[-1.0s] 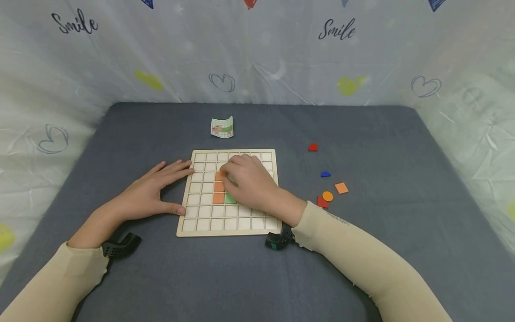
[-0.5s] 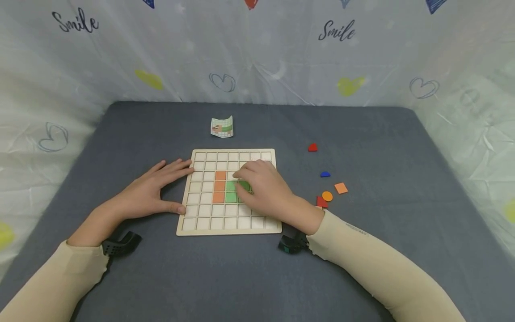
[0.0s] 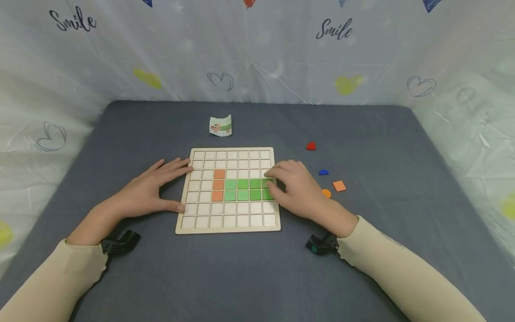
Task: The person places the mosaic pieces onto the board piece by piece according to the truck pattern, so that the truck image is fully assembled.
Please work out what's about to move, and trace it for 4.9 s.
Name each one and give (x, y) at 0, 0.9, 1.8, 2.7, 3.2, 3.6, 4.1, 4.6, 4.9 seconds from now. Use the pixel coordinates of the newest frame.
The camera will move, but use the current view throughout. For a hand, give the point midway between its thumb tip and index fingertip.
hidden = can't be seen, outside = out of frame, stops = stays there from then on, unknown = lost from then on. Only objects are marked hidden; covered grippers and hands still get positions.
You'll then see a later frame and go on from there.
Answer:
red quarter-circle mosaic piece: hidden hidden (319, 197) (316, 196) (313, 192) (298, 188) (258, 191) (233, 188) (217, 189)
right hand: (264, 182) (310, 195) (320, 194) (313, 198) (310, 194) (295, 189) (255, 194) (229, 190) (214, 191)

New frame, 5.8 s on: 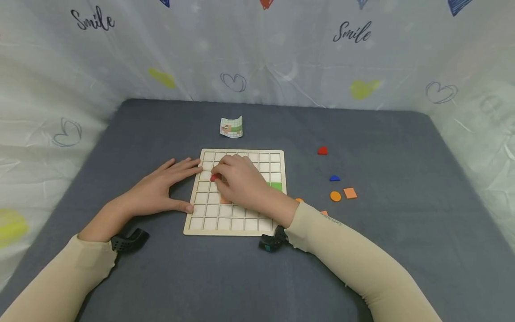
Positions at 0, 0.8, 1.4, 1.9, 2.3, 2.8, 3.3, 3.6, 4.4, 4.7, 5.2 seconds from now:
right hand: (212, 178) (216, 175) (219, 175) (222, 185) (238, 185) (274, 169) (308, 153) (314, 151) (318, 152) (317, 152) (310, 154)

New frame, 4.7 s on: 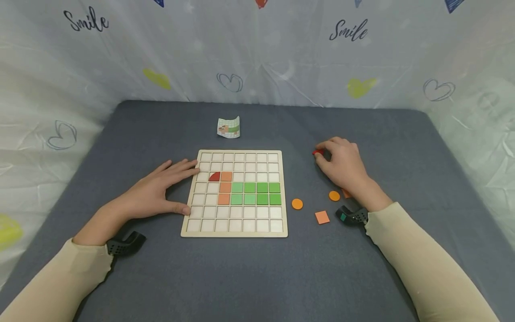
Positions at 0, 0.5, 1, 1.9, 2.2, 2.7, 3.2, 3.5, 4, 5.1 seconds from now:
red quarter-circle mosaic piece: (319, 152) (312, 153) (297, 158) (231, 193) (216, 195) (200, 189) stops
right hand: (315, 152) (308, 154) (293, 159) (228, 195) (212, 197) (195, 190) (194, 188) (194, 188) (195, 187) (206, 197)

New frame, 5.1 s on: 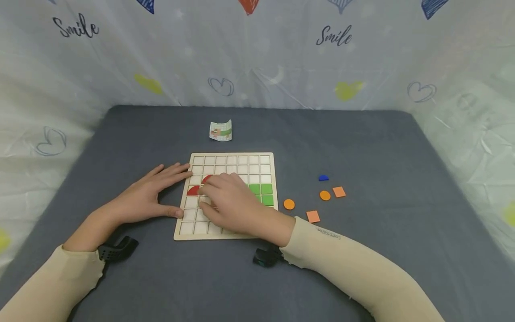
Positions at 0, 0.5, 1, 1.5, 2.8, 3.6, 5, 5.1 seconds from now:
blue semicircle mosaic piece: (323, 178) (323, 178) (323, 178) hidden (321, 177) (303, 179) (218, 197) (213, 197)
right hand: (198, 200) (231, 199) (270, 183) (304, 176) (320, 177) (301, 180) (214, 199) (211, 198)

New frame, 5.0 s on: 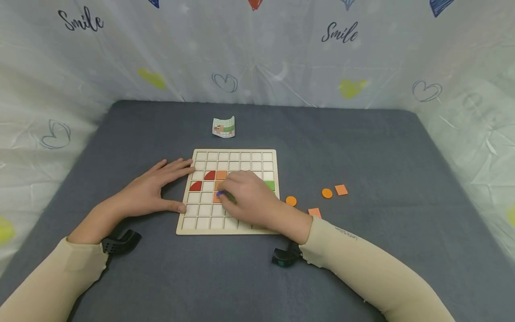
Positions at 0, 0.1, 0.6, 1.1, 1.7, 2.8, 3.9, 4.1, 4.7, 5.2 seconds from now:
blue semicircle mosaic piece: (220, 193) (216, 193) (206, 188) stops
right hand: (217, 195) (214, 195) (204, 189) (204, 188) (203, 190) (214, 194) (289, 206) (297, 209) (312, 217) (310, 218)

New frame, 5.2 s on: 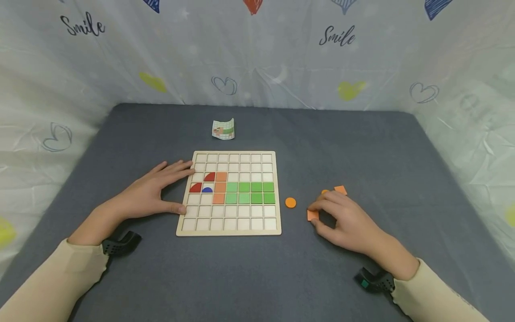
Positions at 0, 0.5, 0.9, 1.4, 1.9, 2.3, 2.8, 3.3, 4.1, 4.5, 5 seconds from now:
orange square mosaic piece: (313, 215) (308, 213) (300, 210) (278, 205) (244, 200) (219, 200) (206, 197) stops
right hand: (309, 218) (304, 216) (297, 213) (274, 207) (239, 203) (215, 201) (204, 200) (203, 202) (203, 203) (212, 197) (230, 193)

